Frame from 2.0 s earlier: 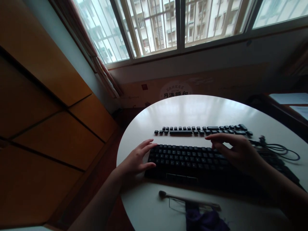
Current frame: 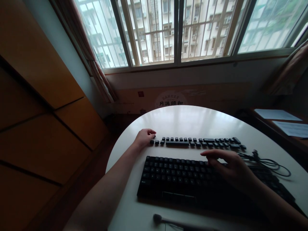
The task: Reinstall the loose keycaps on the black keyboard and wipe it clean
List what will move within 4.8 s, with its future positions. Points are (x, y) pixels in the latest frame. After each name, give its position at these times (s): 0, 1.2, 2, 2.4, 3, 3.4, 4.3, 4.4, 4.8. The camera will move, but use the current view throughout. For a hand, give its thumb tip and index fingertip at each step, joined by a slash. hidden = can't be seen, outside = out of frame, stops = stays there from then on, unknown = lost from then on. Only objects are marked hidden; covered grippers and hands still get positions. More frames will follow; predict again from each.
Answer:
small black keycap: (154, 136) (191, 163) hidden hidden hidden hidden hidden hidden (158, 185)
left hand: (155, 135)/(156, 134) (194, 171)/(191, 164) (190, 168)/(194, 162) (163, 131)/(164, 135) (150, 125)/(151, 131) (150, 126)/(152, 132) (143, 124)/(145, 130) stops
right hand: (209, 159)/(201, 156) (197, 173)/(191, 170) (196, 172)/(191, 171) (172, 178)/(171, 181) (156, 190)/(153, 193) (155, 187)/(156, 194) (155, 191)/(154, 190) (156, 189)/(154, 188) (167, 135)/(167, 137)

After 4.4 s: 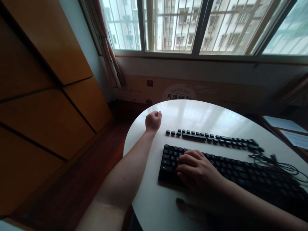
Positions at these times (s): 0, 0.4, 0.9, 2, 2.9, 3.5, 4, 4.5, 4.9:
small black keycap: (180, 130) (180, 130) (179, 129) (185, 163) (182, 172) stops
right hand: (180, 174)/(177, 173) (185, 126)/(183, 128) (178, 130)/(179, 128) (188, 168)/(183, 166) (182, 175)/(182, 183) (191, 173)/(183, 171) (191, 178)/(183, 177) (191, 137)/(186, 137) (185, 129)/(183, 129)

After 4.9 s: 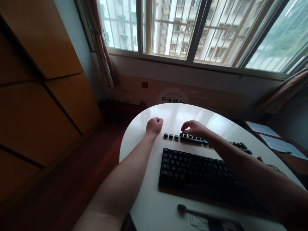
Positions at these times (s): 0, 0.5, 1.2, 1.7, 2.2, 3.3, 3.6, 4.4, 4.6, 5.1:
small black keycap: (181, 135) (181, 134) (205, 161) (192, 175) (190, 177) (191, 177) (191, 172) (191, 178) stops
right hand: (183, 133)/(181, 132) (182, 135)/(180, 135) (210, 167)/(207, 165) (195, 179)/(193, 182) (193, 179)/(191, 185) (194, 176)/(192, 178) (195, 176)/(190, 172) (194, 180)/(191, 185) stops

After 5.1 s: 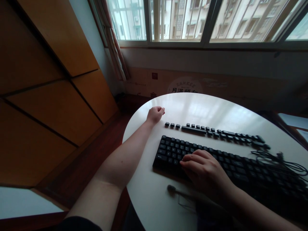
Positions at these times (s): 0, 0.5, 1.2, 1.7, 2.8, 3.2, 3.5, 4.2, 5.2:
small black keycap: (188, 125) (188, 125) (188, 125) (188, 125) (188, 125) (188, 125) (188, 125) (188, 125) (186, 117)
right hand: (183, 164)/(181, 168) (182, 164)/(180, 170) (183, 165)/(182, 171) (186, 164)/(185, 165) (189, 167)/(184, 167) (187, 170)/(180, 164) (189, 161)/(183, 155) (190, 122)/(187, 122) (186, 116)/(184, 117)

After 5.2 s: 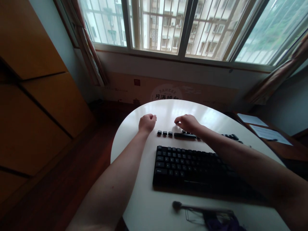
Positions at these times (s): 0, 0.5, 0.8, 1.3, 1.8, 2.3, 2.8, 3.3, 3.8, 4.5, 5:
small black keycap: (177, 124) (193, 170) (192, 174) (191, 176) (190, 176) (190, 175) stops
small black keycap: (184, 132) (184, 132) (184, 132) (184, 132) (184, 132) (184, 132) (184, 132) (184, 132) (184, 132) (183, 129) (198, 165)
right hand: (178, 123)/(175, 124) (194, 175)/(195, 175) (193, 177)/(192, 180) (193, 177)/(192, 183) (192, 176)/(192, 183) (193, 175)/(193, 182) (195, 177)/(193, 179) (194, 180)/(190, 177) (194, 135)/(191, 138) (184, 128)/(181, 129) (202, 169)/(199, 169)

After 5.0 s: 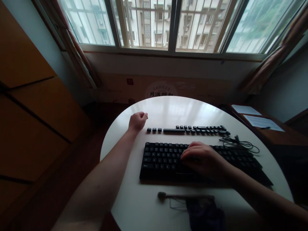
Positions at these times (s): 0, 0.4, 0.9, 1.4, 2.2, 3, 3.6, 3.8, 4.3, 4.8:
small black keycap: (182, 158) (180, 167) (179, 167) hidden hidden hidden hidden hidden hidden hidden
left hand: (147, 114)/(147, 120) (150, 116)/(149, 122) (151, 117)/(150, 123) (152, 117)/(150, 123) (152, 116)/(151, 122) (198, 166)/(199, 145) (195, 166)/(198, 145) (195, 161)/(197, 145) (177, 120)/(175, 121) (179, 125)/(176, 125)
right hand: (185, 162)/(182, 162) (182, 169)/(180, 173) (180, 168)/(181, 175) (183, 178)/(176, 171) (192, 182)/(181, 175) (210, 134)/(204, 123) (205, 135)/(196, 133) (200, 137)/(193, 135) (202, 134)/(194, 132) (201, 134)/(193, 132)

